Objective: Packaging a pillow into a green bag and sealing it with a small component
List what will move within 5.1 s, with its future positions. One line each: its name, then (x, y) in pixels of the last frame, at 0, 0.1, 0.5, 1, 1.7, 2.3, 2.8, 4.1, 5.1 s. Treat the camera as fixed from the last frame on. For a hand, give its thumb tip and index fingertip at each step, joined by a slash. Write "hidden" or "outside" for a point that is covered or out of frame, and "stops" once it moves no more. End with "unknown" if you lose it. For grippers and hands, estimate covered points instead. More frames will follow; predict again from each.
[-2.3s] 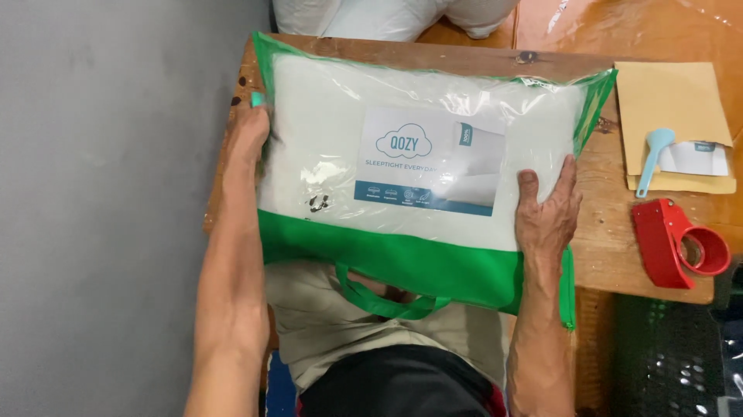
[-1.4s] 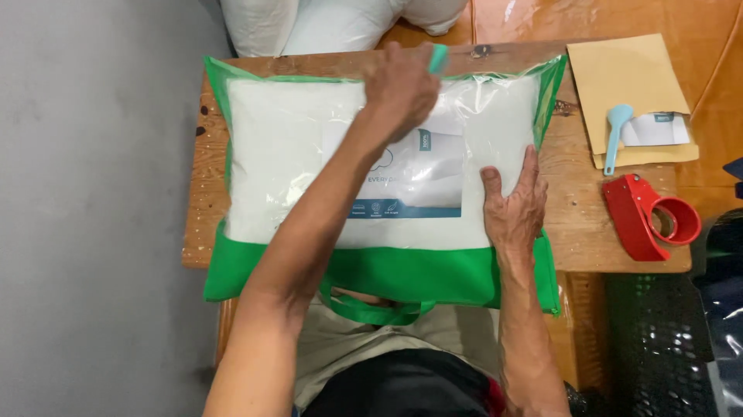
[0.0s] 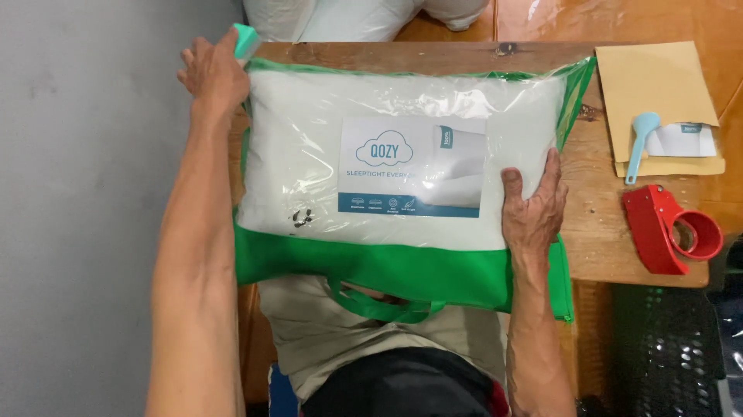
pillow in green and clear bag: (403, 183) (401, 183) (403, 181) (400, 184) (401, 187) (403, 184) (404, 183) (403, 183) (402, 200)
teal rectangular block brush: (243, 44) (226, 32) (248, 89) (243, 49) (342, 76) (313, 69) (250, 69) (262, 69) (378, 128)
left hand: (234, 64)/(235, 30) (222, 54)/(205, 14) (256, 109)/(238, 84) (247, 74)/(221, 40) (333, 85)/(339, 67) (298, 72)/(304, 73) (245, 78)/(238, 59) (265, 89)/(256, 68) (377, 154)/(303, 109)
right hand: (510, 170)/(555, 151) (512, 171)/(556, 151) (512, 159)/(553, 141) (512, 168)/(553, 148) (515, 172)/(555, 152) (513, 168)/(556, 148) (510, 168)/(556, 149) (516, 171)/(557, 153) (400, 150)/(389, 127)

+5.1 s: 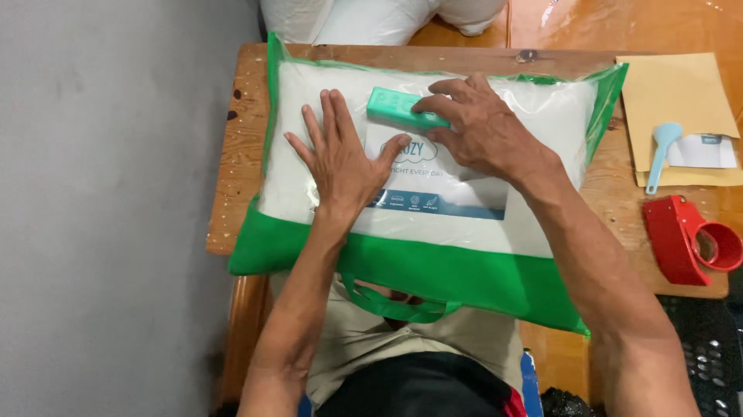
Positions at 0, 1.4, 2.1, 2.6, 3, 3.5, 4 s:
pillow in green and clear bag: (427, 185) (421, 184) (423, 182) (431, 182) (432, 123) (433, 132) (430, 121)
teal rectangular block brush: (406, 110) (638, 56) (548, 144) (553, 232) (553, 156) (561, 138) (584, 158)
left hand: (404, 137)/(331, 92) (404, 155)/(333, 113) (410, 135)/(339, 107) (353, 209)/(295, 155) (358, 130)/(301, 91) (364, 139)/(308, 98) (368, 215)/(349, 207)
right hand: (428, 133)/(418, 109) (665, 85)/(678, 24) (566, 180)/(563, 153) (539, 267)/(559, 242) (542, 183)/(561, 164) (554, 164)/(571, 146) (578, 178)/(605, 163)

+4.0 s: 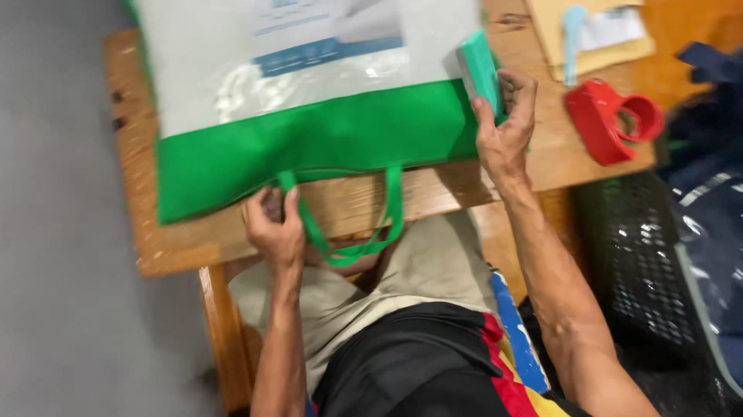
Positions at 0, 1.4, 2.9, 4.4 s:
pillow in green and clear bag: (319, 75) (327, 64) (330, 89) (326, 98)
teal rectangular block brush: (482, 75) (525, 61) (531, 37) (531, 37)
light blue round-headed brush: (572, 39) (571, 34) (283, 207) (290, 192)
left hand: (292, 193)/(269, 189) (301, 211)/(293, 200) (303, 218)/(307, 216) (277, 181)/(297, 174)
right hand: (482, 98)/(502, 75) (513, 63)/(539, 57) (314, 207)/(295, 201) (315, 188)/(315, 185)

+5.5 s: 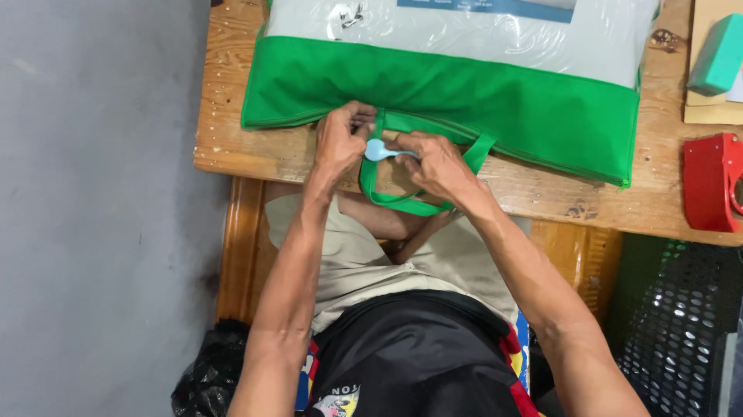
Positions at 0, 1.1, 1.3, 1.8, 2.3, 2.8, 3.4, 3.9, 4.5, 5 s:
light blue round-headed brush: (389, 152) (376, 196) (390, 172) (403, 140) (396, 149) (394, 141) (404, 167) (412, 162) (417, 141) (383, 143)
left hand: (373, 126)/(378, 112) (361, 147)/(357, 139) (363, 133)/(347, 123) (379, 124)/(378, 115) (375, 119)/(377, 112) (373, 117)/(375, 110) (382, 151)/(365, 122) (358, 123)/(348, 125) (373, 129)/(361, 116) (367, 129)/(358, 122)
right hand: (396, 160)/(395, 155) (388, 209)/(391, 198) (402, 192)/(403, 182) (404, 152)/(413, 141) (408, 154)/(409, 154) (404, 145)/(403, 148) (415, 173)/(417, 174) (425, 179)/(427, 158) (435, 166)/(435, 140) (396, 151)/(383, 150)

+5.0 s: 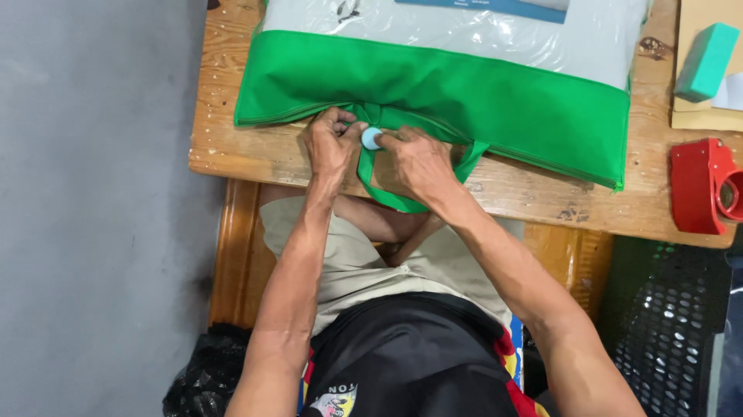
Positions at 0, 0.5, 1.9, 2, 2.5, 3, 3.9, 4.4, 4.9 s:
pillow in green and clear bag: (443, 50) (438, 49) (438, 61) (437, 62) (438, 62) (434, 62) (435, 62) (444, 57) (463, 43)
light blue round-headed brush: (378, 140) (391, 141) (417, 185) (414, 188) (447, 185) (481, 152) (496, 148) (528, 143) (561, 109)
left hand: (362, 127)/(353, 120) (361, 125)/(354, 120) (389, 191)/(390, 188) (388, 195)/(389, 191) (390, 204)/(392, 200) (391, 207)/(391, 202) (389, 207)/(391, 202) (386, 204)/(388, 184) (464, 13)/(449, 7)
right hand: (391, 148)/(378, 147) (406, 161)/(386, 142) (427, 206)/(418, 202) (426, 206)/(414, 203) (453, 200)/(445, 188) (491, 172)/(482, 157) (509, 169)/(496, 154) (528, 157)/(531, 147) (561, 124)/(565, 107)

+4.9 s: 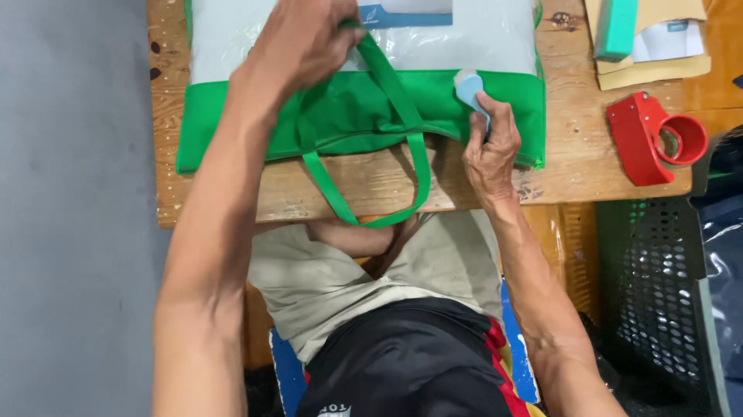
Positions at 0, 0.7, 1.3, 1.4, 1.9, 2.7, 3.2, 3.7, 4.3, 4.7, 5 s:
pillow in green and clear bag: (365, 64) (360, 56) (362, 56) (360, 54) (362, 56) (363, 52) (363, 46) (368, 77) (369, 80) (361, 49) (355, 43)
light blue round-headed brush: (476, 101) (376, 40) (381, 47) (394, 82) (391, 124) (354, 19) (450, 141) (436, 195) (451, 176) (377, 77) (377, 73)
left hand: (357, 38)/(341, 36) (350, 18)/(358, 22) (352, 7)/(356, 16) (352, 4)/(358, 13) (355, 1)/outside (350, 7)/(359, 11) (353, 19)/(360, 26) (371, 222)/(383, 218) (380, 171)/(387, 167) (325, 19)/outside (294, 32)/(291, 2)
right hand: (481, 114)/(479, 98) (388, 46)/(373, 40) (394, 52)/(380, 41) (414, 85)/(402, 79) (412, 124)/(385, 118) (368, 17)/(355, 13) (456, 150)/(452, 130) (443, 206)/(444, 185) (460, 188)/(462, 166) (391, 81)/(378, 67) (392, 79)/(377, 65)

